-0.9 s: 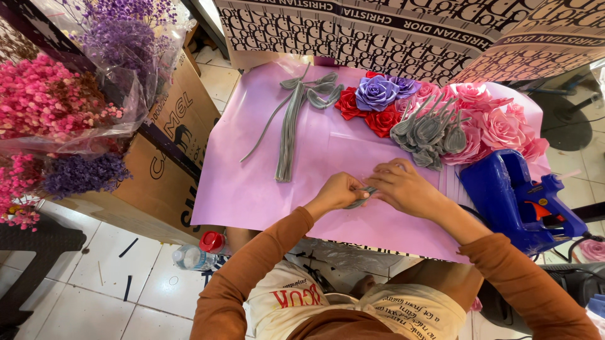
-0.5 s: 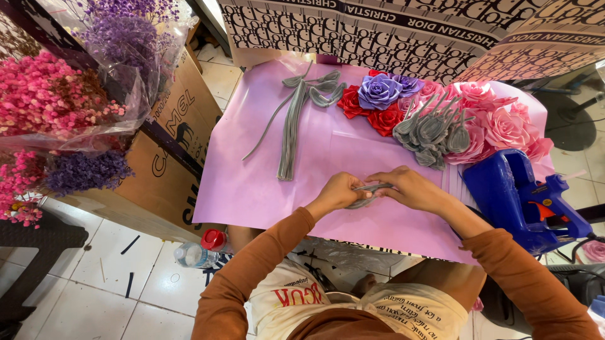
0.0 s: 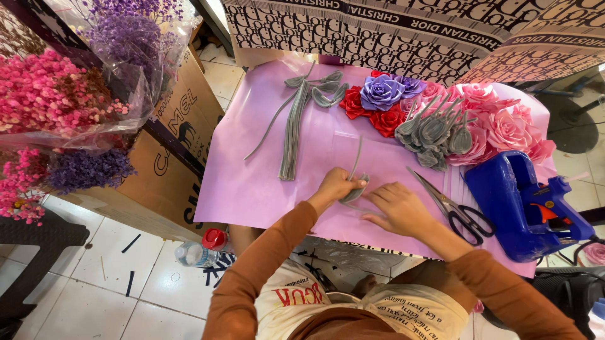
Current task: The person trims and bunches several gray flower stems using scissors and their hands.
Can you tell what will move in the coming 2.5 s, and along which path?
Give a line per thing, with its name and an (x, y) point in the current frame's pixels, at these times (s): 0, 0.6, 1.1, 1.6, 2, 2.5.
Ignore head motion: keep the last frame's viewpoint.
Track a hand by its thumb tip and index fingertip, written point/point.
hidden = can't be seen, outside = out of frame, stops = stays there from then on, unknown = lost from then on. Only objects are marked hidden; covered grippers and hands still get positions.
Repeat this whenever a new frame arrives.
gray pipe-cleaner leaf with stem: (356, 189) (362, 187) (366, 189) stops
left hand: (364, 185)/(358, 188) (356, 196)/(356, 178) (359, 198)/(362, 187) (357, 198)/(365, 190) (354, 200)/(366, 191) (357, 201)/(369, 196)
right hand: (361, 216)/(366, 198) (374, 204)/(367, 201) (379, 195)/(380, 194) (380, 192)/(376, 191) (382, 197)/(382, 195) (379, 189)/(378, 188)

